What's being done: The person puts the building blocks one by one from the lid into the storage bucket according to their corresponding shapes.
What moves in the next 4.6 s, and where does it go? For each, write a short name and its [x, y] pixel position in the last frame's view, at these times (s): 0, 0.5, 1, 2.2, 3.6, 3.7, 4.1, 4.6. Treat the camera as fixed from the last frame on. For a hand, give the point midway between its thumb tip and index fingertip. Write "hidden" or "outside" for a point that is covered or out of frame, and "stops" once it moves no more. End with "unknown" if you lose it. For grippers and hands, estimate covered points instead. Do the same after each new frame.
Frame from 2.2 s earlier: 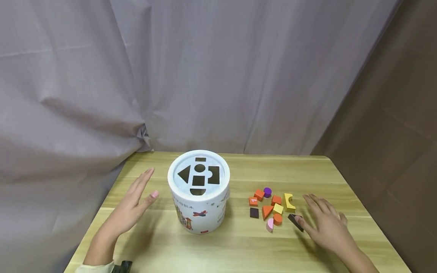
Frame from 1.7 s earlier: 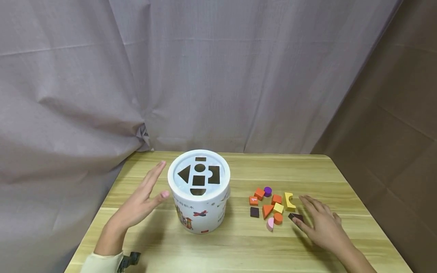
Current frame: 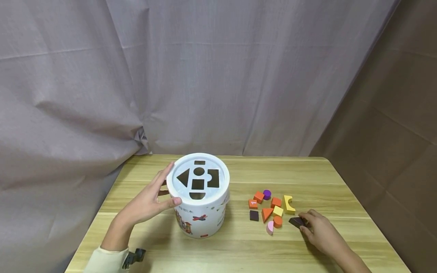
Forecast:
dark brown triangular block: [297, 222] [299, 223] [301, 223] [301, 224] [270, 191] [266, 189] [254, 182] [240, 179]
right hand: [305, 221] [305, 220] [302, 220] [304, 217] [281, 188] [278, 186] [266, 178] [254, 175]

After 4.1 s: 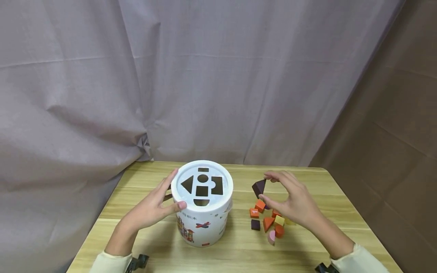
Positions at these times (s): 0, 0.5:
dark brown triangular block: [259, 188] [246, 185]
right hand: [270, 185] [258, 182]

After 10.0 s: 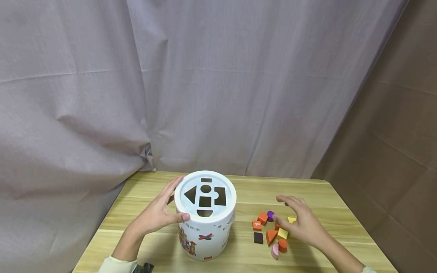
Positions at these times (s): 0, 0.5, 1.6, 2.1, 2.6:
right hand: [280, 206] [295, 217] [292, 227] [293, 226] [296, 219]

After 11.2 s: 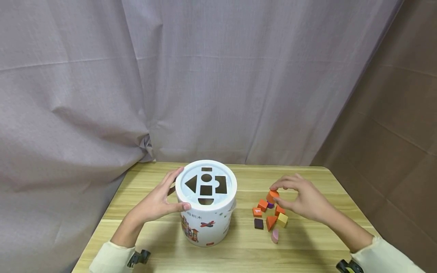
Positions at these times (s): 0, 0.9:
orange cylinder block: [273, 197] [255, 187]
right hand: [279, 195] [263, 186]

